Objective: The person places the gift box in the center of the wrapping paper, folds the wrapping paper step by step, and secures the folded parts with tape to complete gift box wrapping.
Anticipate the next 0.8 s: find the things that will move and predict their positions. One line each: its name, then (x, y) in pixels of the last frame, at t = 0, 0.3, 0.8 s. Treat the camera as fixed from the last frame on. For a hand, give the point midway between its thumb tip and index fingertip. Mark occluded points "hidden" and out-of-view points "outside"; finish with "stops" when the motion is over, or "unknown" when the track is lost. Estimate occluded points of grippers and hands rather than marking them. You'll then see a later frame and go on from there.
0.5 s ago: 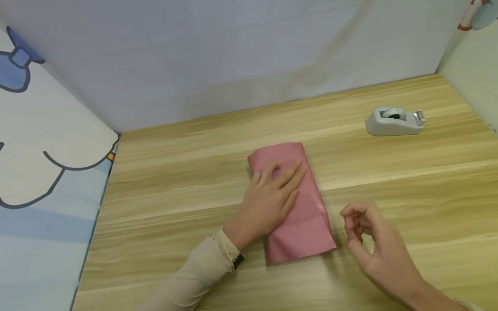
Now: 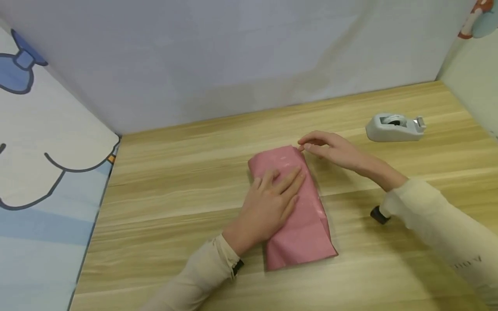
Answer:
right hand: (297, 146) (286, 152) (287, 147)

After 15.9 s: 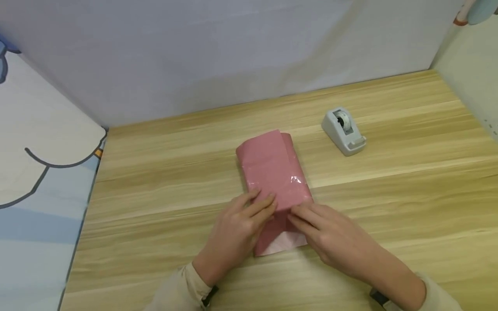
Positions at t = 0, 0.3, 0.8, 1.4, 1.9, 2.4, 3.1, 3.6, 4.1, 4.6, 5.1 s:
left hand: (271, 207) (271, 208) (265, 204) (262, 204) (271, 200) (278, 195) (281, 190) (286, 197) (288, 196) stops
right hand: (290, 221) (287, 224) (277, 230) (305, 217) (303, 212) (306, 213) (306, 210) (305, 213) (306, 212) (307, 222) (308, 220)

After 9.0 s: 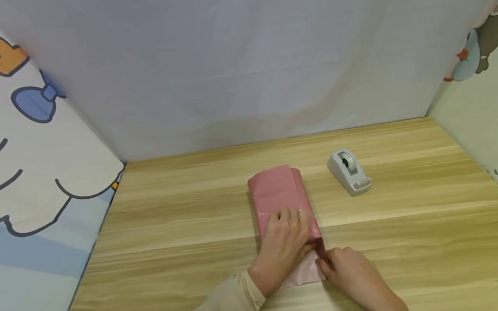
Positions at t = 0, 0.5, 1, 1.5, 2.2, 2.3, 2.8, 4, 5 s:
left hand: (300, 234) (300, 234) (300, 235) (292, 232) (290, 233) (285, 234) (258, 246) (257, 279) (262, 245)
right hand: (318, 261) (315, 253) (317, 265) (311, 240) (297, 236) (297, 237) (293, 233) stops

